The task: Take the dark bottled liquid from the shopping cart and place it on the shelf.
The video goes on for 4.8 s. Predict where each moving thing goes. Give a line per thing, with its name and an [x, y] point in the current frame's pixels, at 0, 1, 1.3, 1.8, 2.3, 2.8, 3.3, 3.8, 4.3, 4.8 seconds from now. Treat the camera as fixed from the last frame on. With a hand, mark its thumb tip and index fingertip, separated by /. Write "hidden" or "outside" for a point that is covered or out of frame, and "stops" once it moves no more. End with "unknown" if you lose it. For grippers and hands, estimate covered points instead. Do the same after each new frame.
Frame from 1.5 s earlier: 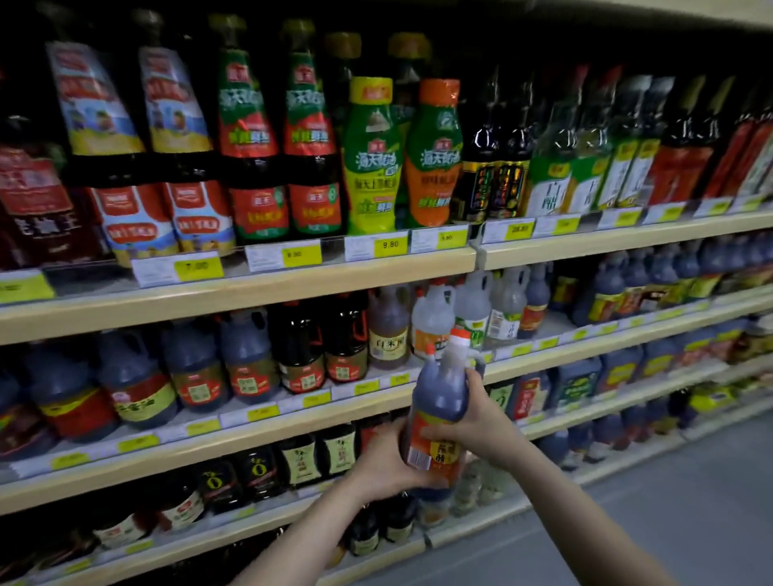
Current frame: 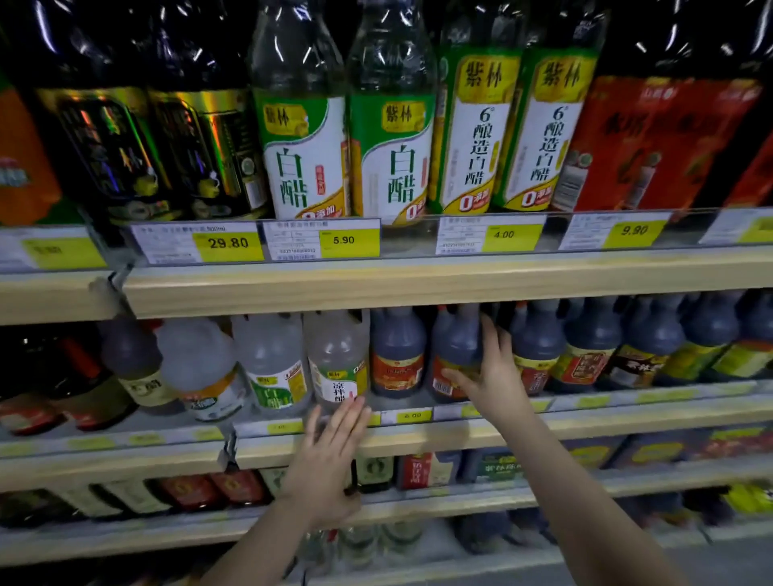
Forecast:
dark vinegar jug with red cap and red-yellow label: [457, 353] [460, 351] [469, 352] [464, 343] [464, 343] [463, 337] [468, 334] [475, 335] stops
left hand: [363, 512]/[360, 412] [411, 378]/[406, 322] [391, 386]/[387, 329] [366, 385]/[361, 330] [355, 381]/[350, 326] [413, 377]/[415, 329] [419, 377]/[423, 329] [310, 378]/[291, 326] [306, 374]/[286, 323] [277, 388]/[247, 336]
right hand: [446, 370]/[479, 316] [445, 377]/[453, 321] [451, 375]/[465, 318] [387, 347]/[392, 284] [375, 363]/[381, 294] [436, 357]/[451, 293] [444, 356]/[459, 296] [341, 375]/[343, 313] [315, 373]/[320, 304] [320, 380]/[321, 315]

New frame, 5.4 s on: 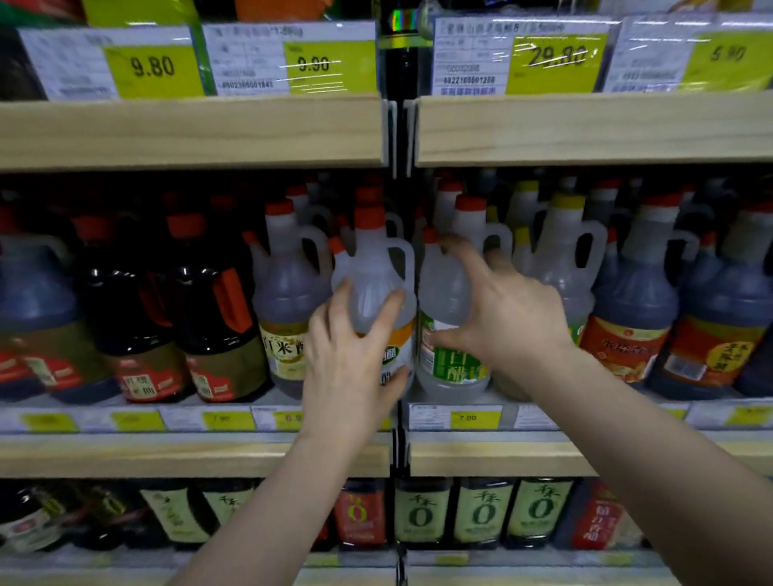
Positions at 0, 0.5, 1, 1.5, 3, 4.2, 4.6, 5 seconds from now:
left hand: [400, 370]/[390, 293] [333, 359]/[299, 282] [252, 345]/[228, 247] [237, 347]/[216, 249] outside outside outside outside
right hand: [424, 333]/[444, 235] [434, 322]/[455, 243] [264, 295]/[261, 210] [247, 327]/[246, 224] outside outside outside outside

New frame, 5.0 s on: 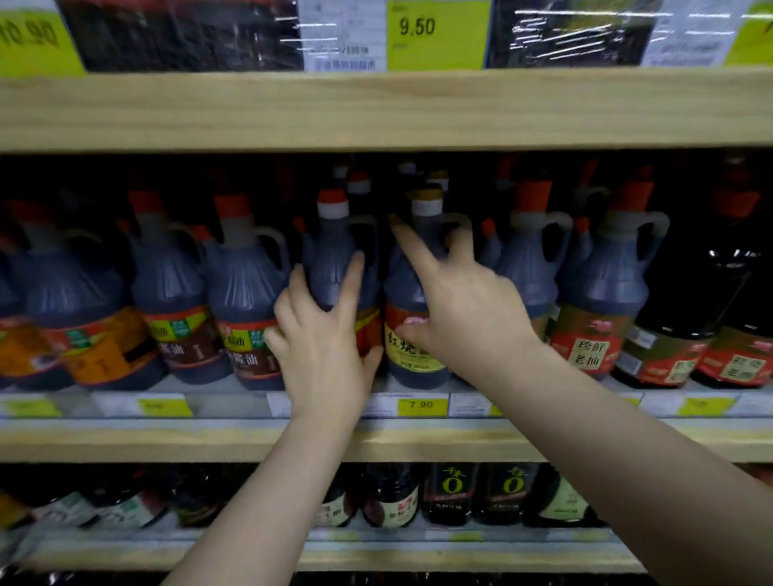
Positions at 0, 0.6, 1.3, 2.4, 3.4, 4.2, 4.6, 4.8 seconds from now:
left hand: [381, 348]/[350, 256] [376, 366]/[345, 271] [296, 347]/[240, 273] [191, 365]/[175, 278] [126, 355]/[85, 280] [116, 357]/[68, 278] [46, 359]/[1, 286] [18, 369]/outside
right hand: [403, 314]/[397, 214] [399, 343]/[397, 220] [302, 310]/[301, 209] [199, 325]/[213, 227] [145, 310]/[147, 222] [117, 327]/[120, 229] [5, 357]/[3, 261] [17, 325]/outside

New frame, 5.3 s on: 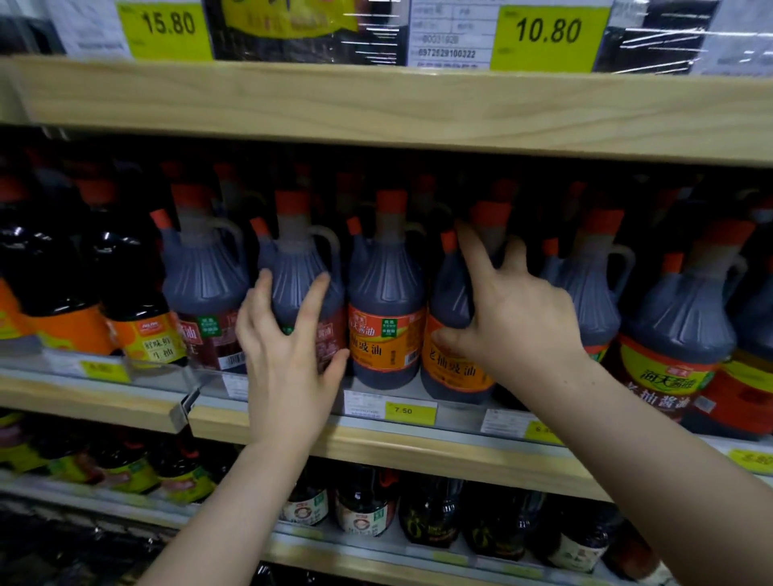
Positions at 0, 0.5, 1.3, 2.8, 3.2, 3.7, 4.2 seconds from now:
left hand: [340, 350]/[320, 277] [337, 351]/[312, 271] [323, 349]/[299, 274] [300, 331]/[280, 253] [322, 329]/[303, 268] [403, 333]/[386, 275] [405, 337]/[390, 278]
right hand: [437, 325]/[461, 215] [362, 322]/[379, 226] [335, 327]/[352, 218] [341, 339]/[349, 255] [369, 341]/[363, 252] [433, 358]/[456, 264] [437, 358]/[466, 272]

